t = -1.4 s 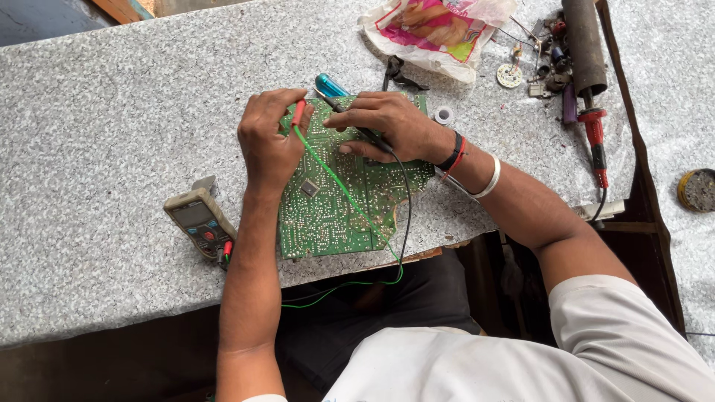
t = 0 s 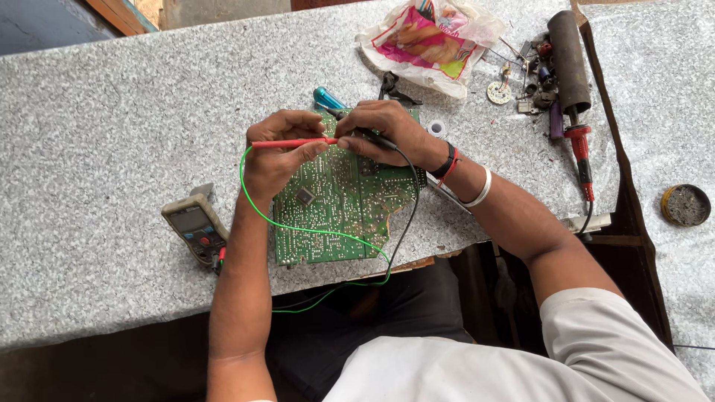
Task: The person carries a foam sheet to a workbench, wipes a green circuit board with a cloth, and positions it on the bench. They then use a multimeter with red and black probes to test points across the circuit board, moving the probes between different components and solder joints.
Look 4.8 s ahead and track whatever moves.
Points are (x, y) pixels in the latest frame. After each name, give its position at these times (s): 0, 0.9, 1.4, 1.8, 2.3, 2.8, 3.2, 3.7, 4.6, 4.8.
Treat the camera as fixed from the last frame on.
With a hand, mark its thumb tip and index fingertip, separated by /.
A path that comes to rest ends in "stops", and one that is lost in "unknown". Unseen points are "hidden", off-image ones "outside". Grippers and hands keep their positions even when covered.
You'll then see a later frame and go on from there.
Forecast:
left hand: (325, 147)/(318, 121) (326, 149)/(326, 133) (332, 151)/(332, 135) (330, 149)/(329, 135) (329, 144)/(328, 131) (332, 144)/(329, 131) (330, 144)/(329, 131) (331, 145)/(328, 131) (331, 147)/(327, 141) (332, 150)/(327, 143)

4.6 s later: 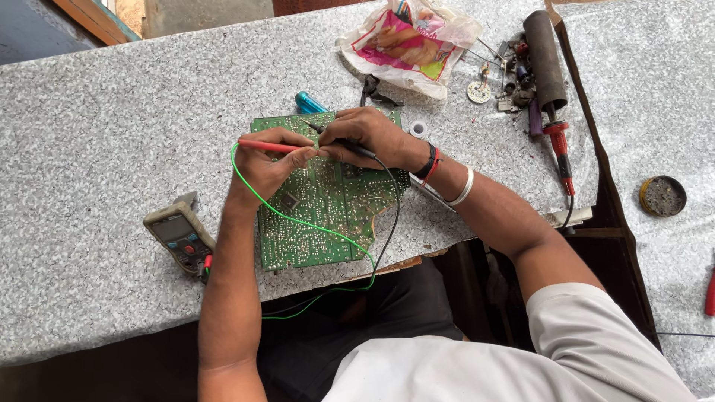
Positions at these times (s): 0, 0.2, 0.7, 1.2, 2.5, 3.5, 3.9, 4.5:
black multimeter probe: (344, 143) (344, 144) (342, 147) (343, 140) (351, 130) (354, 131) (350, 140) (351, 137)
left hand: (314, 151)/(310, 144) (314, 153)/(309, 147) (314, 153)/(310, 146) (310, 152)/(309, 140) (304, 141)/(304, 128) (309, 145)/(309, 126) (321, 149)/(320, 132) (321, 149)/(316, 137)
right hand: (323, 156)/(323, 148) (323, 159)/(326, 150) (323, 156)/(324, 145) (325, 148)/(326, 141) (325, 136)/(320, 123) (328, 137)/(321, 134) (333, 146)/(331, 137) (330, 144)/(325, 139)

